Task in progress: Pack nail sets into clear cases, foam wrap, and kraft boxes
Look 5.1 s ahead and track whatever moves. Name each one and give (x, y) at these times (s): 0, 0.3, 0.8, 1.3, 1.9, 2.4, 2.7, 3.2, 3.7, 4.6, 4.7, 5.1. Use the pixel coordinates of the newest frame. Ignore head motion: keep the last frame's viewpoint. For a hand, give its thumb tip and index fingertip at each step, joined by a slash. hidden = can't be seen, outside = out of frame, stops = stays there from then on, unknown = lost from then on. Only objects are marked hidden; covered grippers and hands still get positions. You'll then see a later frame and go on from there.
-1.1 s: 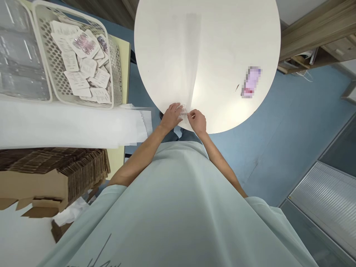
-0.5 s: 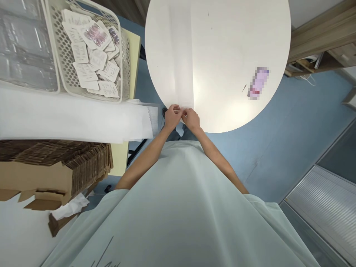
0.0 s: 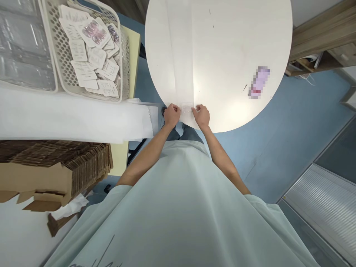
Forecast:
white foam wrap: (183, 56) (182, 57) (180, 58) (184, 59) (180, 61) (179, 63) (179, 65) (179, 62) (183, 76) stops
left hand: (178, 108)/(179, 109) (178, 110)/(179, 111) (182, 108)/(180, 101) (195, 123)/(191, 106) (184, 118)/(190, 104) (182, 105)/(178, 104) (179, 99)/(175, 104) (181, 96)/(184, 93) (185, 110)/(185, 101) (180, 101)/(177, 101) (179, 99)/(175, 93) (181, 101)/(185, 93)
right hand: (193, 108)/(195, 108) (191, 107)/(192, 109) (190, 106)/(193, 109) (191, 106)/(194, 107) (194, 114)/(187, 106) (187, 100)/(188, 101) (187, 98)/(188, 100) (187, 97)/(182, 93) (187, 111)/(184, 102) (189, 97)/(190, 95) (189, 96)/(191, 91) (186, 99)/(183, 93)

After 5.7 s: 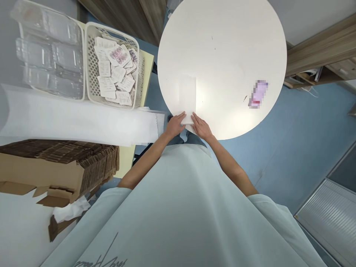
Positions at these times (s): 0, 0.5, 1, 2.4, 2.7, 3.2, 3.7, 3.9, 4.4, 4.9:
white foam wrap: (187, 104) (187, 100) (189, 98) (185, 104) (184, 106) (188, 111) (178, 106) stops
left hand: (184, 124)/(187, 115) (186, 113)/(183, 113) (185, 107)/(181, 102) (183, 108)/(180, 111) (180, 110)/(175, 110) (185, 115)/(183, 109) (172, 109)/(174, 102) (171, 111)/(173, 103) (160, 131)/(162, 123) (111, 165)/(108, 161)
right hand: (192, 124)/(190, 116) (192, 111)/(192, 107) (193, 103)/(195, 103) (192, 103)/(190, 100) (192, 105)/(189, 97) (190, 116)/(193, 114) (182, 110)/(184, 108) (185, 111)/(188, 108) (185, 118)/(185, 115) (156, 137)/(158, 133)

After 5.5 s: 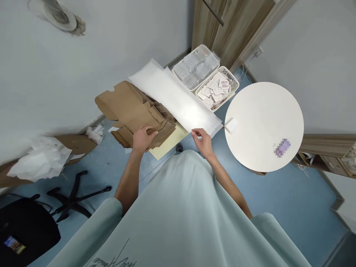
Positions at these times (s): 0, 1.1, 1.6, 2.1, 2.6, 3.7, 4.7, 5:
kraft cardboard box: (127, 110) (123, 112) (200, 117) (263, 128) (254, 137) (250, 137) stops
left hand: (156, 131)/(154, 129) (130, 131)/(138, 122) (192, 140)/(207, 134) (248, 143)/(256, 147) (242, 148)/(246, 150) (233, 145)/(236, 142) stops
right hand: (192, 131)/(190, 132) (169, 135)/(165, 127) (233, 130)/(233, 118) (274, 145)/(269, 141) (259, 153)/(257, 148) (249, 154)/(248, 151) (251, 140)/(257, 137) (252, 141)/(257, 136)

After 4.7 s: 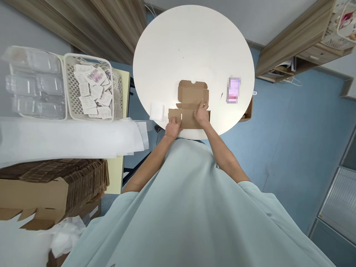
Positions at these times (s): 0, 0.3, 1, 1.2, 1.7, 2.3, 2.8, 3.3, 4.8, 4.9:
left hand: (181, 129)/(181, 122) (181, 129)/(181, 123) (177, 124)/(178, 113) (178, 121)/(180, 114) (179, 120)/(178, 119) (182, 120)/(181, 120) (180, 121)/(179, 122) (179, 121)/(178, 122) stops
right hand: (195, 110)/(202, 100) (197, 109)/(202, 98) (191, 130)/(199, 107) (193, 128)/(199, 107) (194, 128)/(198, 108) (194, 128)/(198, 109) (194, 128)/(198, 108) (194, 128)/(197, 110) (201, 121)/(200, 123) (202, 121)/(200, 123)

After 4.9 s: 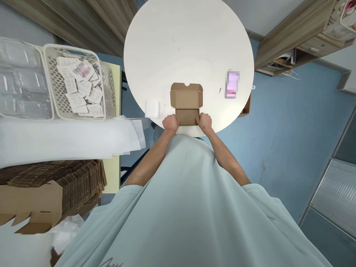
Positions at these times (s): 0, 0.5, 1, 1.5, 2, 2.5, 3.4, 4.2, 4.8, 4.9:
white foam wrap: (153, 108) (153, 108) (152, 108) (156, 110) (182, 115) (189, 113) (190, 112) (192, 103) stops
kraft cardboard box: (187, 105) (188, 101) (188, 102) (189, 102) (189, 98) (189, 98) (189, 98) (189, 100) (192, 93) (192, 91)
left hand: (175, 120)/(175, 121) (176, 116)/(176, 118) (153, 112)/(144, 108) (155, 112)/(149, 111) (179, 117)/(171, 117) (186, 115)/(183, 114) (183, 115)/(184, 113) (177, 94)/(173, 86) (181, 91)/(177, 83) (180, 87)/(174, 82)
right hand: (200, 117)/(198, 120) (200, 115)/(199, 117) (205, 113)/(204, 118) (199, 114)/(199, 119) (190, 115)/(187, 113) (191, 112)/(193, 116) (193, 114)/(191, 117) (199, 92)/(201, 91) (199, 88)/(201, 84) (202, 86)/(203, 86)

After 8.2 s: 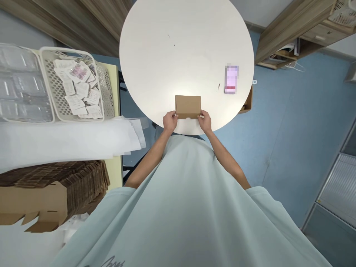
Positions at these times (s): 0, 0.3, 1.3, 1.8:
kraft cardboard box: (188, 107) (189, 114) (188, 114) (188, 120)
left hand: (177, 115)/(179, 112) (176, 113)/(178, 114) (177, 112)/(178, 109) (179, 126)/(177, 120)
right hand: (197, 113)/(198, 109) (201, 111)/(200, 114) (201, 111)/(199, 110) (200, 123)/(199, 119)

